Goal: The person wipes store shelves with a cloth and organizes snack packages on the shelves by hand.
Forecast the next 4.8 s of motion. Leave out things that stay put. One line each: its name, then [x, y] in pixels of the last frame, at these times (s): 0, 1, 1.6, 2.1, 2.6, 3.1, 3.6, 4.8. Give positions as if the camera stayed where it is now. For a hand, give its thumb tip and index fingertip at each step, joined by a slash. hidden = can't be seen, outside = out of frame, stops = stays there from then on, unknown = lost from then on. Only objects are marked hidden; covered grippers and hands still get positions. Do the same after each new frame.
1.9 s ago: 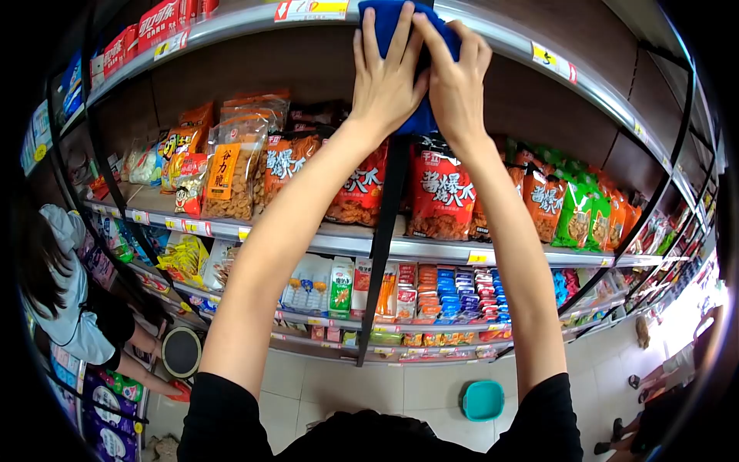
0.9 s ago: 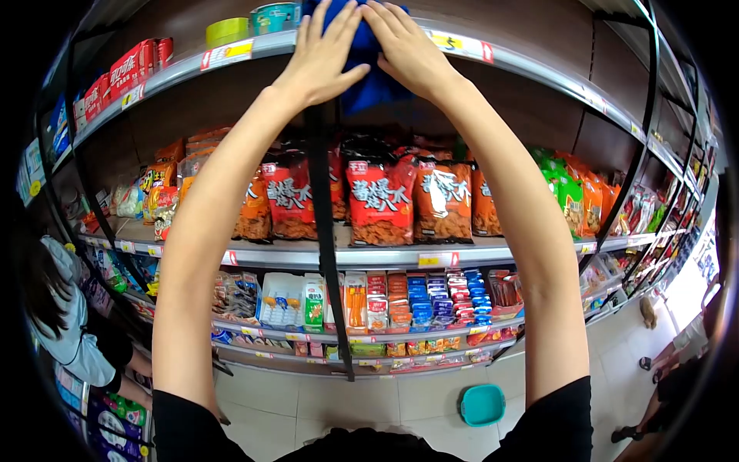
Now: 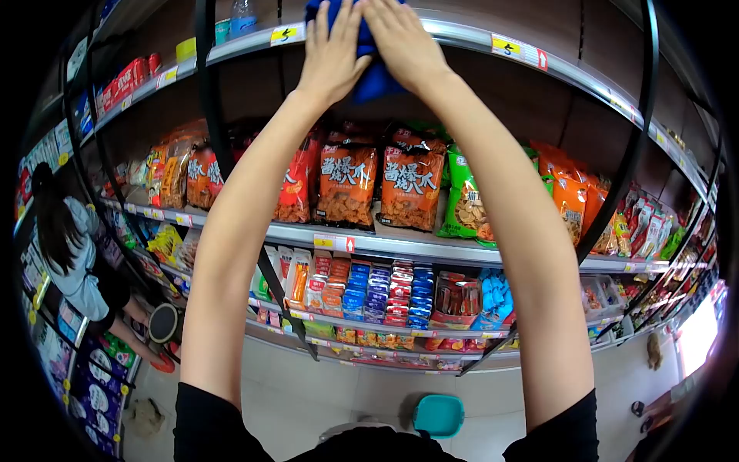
blue cleaning cloth: [365, 42] [542, 75] [590, 97] [625, 120] [649, 139] [663, 155] [653, 217] [576, 381]
left hand: [370, 55]/outside [538, 91]/[552, 45] [587, 109]/[599, 70] [624, 133]/[637, 100] [643, 145]/[655, 118] [655, 159]/[671, 135] [658, 222]/[632, 190] [566, 389]/[558, 374]
right hand: [379, 29]/outside [566, 82]/[560, 42] [609, 105]/[609, 74] unknown

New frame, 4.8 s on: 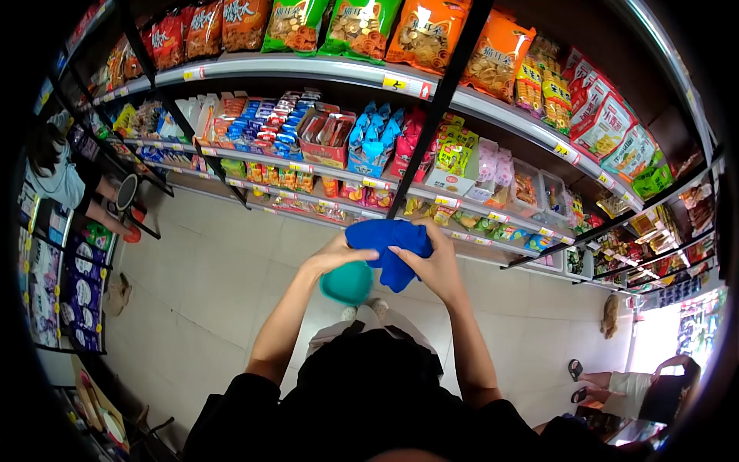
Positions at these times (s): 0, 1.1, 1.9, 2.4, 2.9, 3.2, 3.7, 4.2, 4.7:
blue cleaning cloth: [389, 245] [377, 268] [340, 324] [340, 333] [338, 314] [336, 320] [351, 289] [399, 252] [429, 245]
left hand: [377, 254]/[379, 229] [360, 267]/[371, 258] [335, 329]/[339, 317] [330, 336]/[337, 326] [330, 323]/[336, 311] [329, 327]/[334, 315] [342, 280]/[345, 285] [395, 259]/[396, 238] [427, 245]/[420, 221]
right hand: [395, 249]/[410, 229] [440, 271]/[427, 263] [448, 170]/[444, 168] [441, 152]/[437, 139] [431, 146]/[430, 135] [431, 145]/[431, 136] [426, 154]/[426, 141] [435, 145]/[438, 126] [439, 248]/[425, 242]

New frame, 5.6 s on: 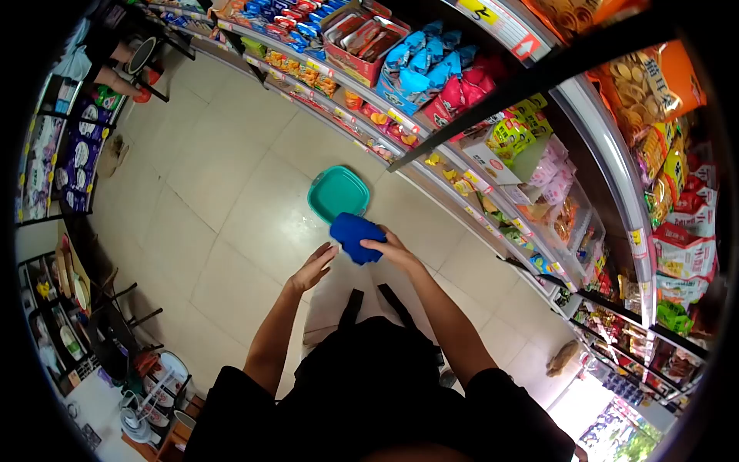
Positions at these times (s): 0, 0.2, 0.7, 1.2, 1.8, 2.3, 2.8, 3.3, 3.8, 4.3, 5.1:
blue cleaning cloth: [357, 237] [350, 234] [367, 211] [399, 213] [353, 202] [364, 213] stops
left hand: [334, 249]/[331, 246] [346, 241]/[346, 227] [360, 220]/[352, 191] [300, 241]/[302, 226] [304, 330]/[306, 325] [306, 305]/[307, 300] [306, 250]/[308, 255] [445, 164]/[465, 153] [483, 134]/[490, 115] [488, 129]/[489, 125] [395, 94]/[417, 69]
right hand: [363, 241]/[365, 227] [357, 240]/[358, 224] [376, 228]/[380, 194] [398, 210]/[400, 194] [357, 201]/[357, 197] [368, 217]/[373, 218] [399, 205]/[395, 202] [483, 162]/[492, 144] [497, 122]/[505, 109] [499, 115]/[504, 103] [433, 136]/[437, 116]

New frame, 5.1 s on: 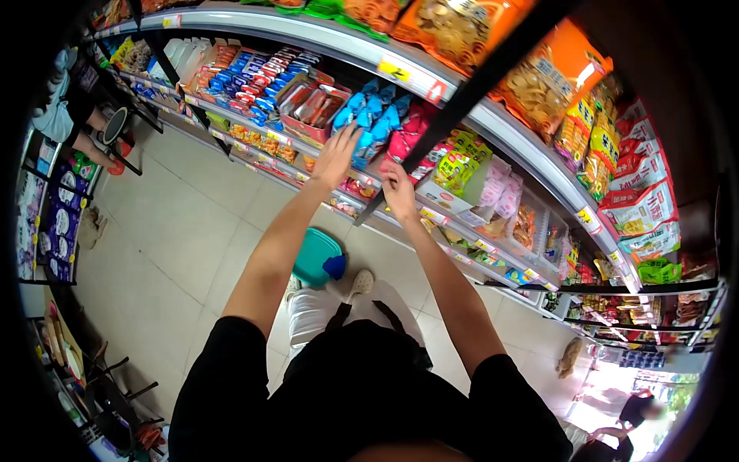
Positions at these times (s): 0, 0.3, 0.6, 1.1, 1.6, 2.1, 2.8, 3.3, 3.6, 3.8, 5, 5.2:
left hand: [345, 154]/[359, 129] [337, 139]/[348, 130] [337, 140]/[348, 130] [337, 131]/[352, 121] [345, 140]/[350, 130] [336, 136]/[345, 128] [341, 144]/[348, 129] [334, 147]/[347, 130] [297, 130]/[305, 104] [288, 140]/[299, 107] [321, 93]/[325, 88] [319, 100]/[324, 95]
right hand: [383, 184]/[383, 165] [363, 150]/[386, 132] [356, 136]/[369, 148] [364, 147]/[370, 146] [348, 172]/[373, 151] [356, 173]/[371, 154] [356, 155]/[380, 137] [373, 135]/[395, 118] [370, 140]/[391, 120] [348, 145]/[360, 117] [311, 126]/[321, 105] [302, 135]/[319, 108]

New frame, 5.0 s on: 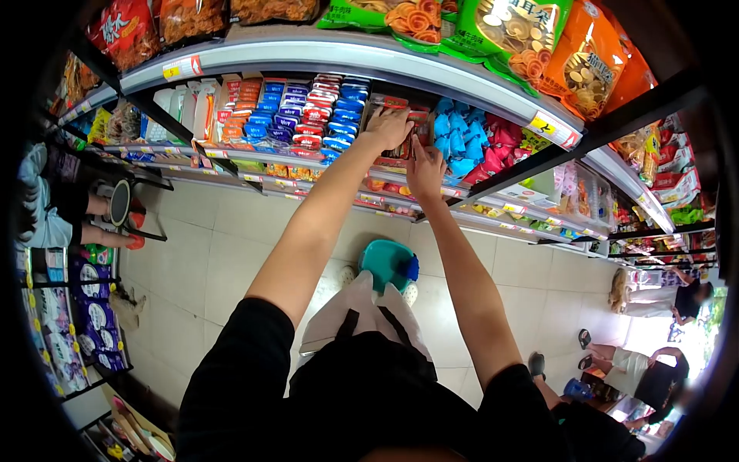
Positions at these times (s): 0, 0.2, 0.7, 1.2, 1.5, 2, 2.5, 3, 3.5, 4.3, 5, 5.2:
left hand: [410, 123]/[405, 114] [408, 130]/[404, 120] [417, 132]/[407, 109] [411, 135]/[409, 119] [410, 138]/[397, 113] [396, 151]/[391, 142] [389, 159]/[384, 152] [388, 152]/[387, 149] [363, 165]/[354, 143] [336, 174]/[326, 140] [326, 170]/[328, 138] [324, 168]/[326, 138]
right hand: [410, 161]/[416, 137] [402, 172]/[415, 141] [403, 178]/[413, 143] [402, 183]/[412, 145] [405, 180]/[420, 144] [406, 158]/[413, 131] [405, 149]/[407, 126] [400, 150]/[403, 124] [404, 162]/[398, 134] [349, 139]/[347, 133] [347, 152]/[344, 145] [350, 154]/[349, 146]

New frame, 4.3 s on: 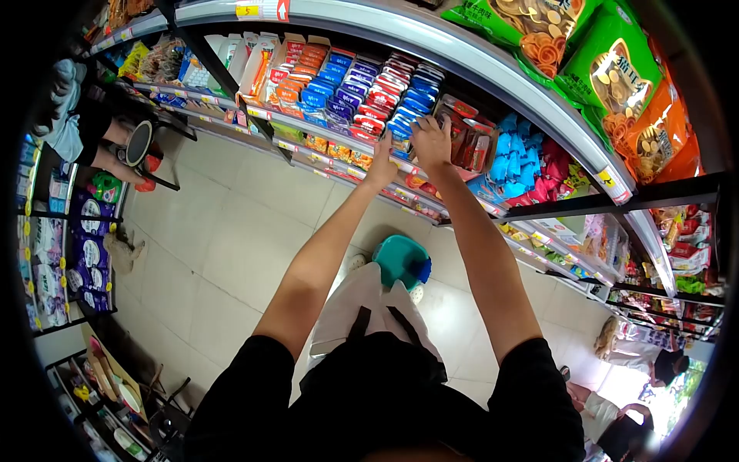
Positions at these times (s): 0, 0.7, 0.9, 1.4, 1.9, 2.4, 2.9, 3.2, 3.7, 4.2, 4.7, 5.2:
left hand: [390, 165]/[388, 128] [384, 159]/[393, 127] [382, 156]/[392, 127] [374, 165]/[388, 146] [385, 160]/[394, 140] [382, 172]/[393, 150] [378, 170]/[394, 146] [364, 170]/[380, 146] [355, 125]/[356, 124] [353, 128]/[357, 118] [348, 122]/[354, 114] [336, 114]/[343, 95]
right hand: [415, 134]/[414, 127] [410, 147]/[408, 138] [412, 149]/[413, 141] [411, 133]/[413, 122] [407, 138]/[409, 126] [407, 135]/[410, 124] [411, 138]/[410, 129] [413, 137]/[411, 134] [400, 142]/[399, 129] [369, 135]/[375, 126] stops

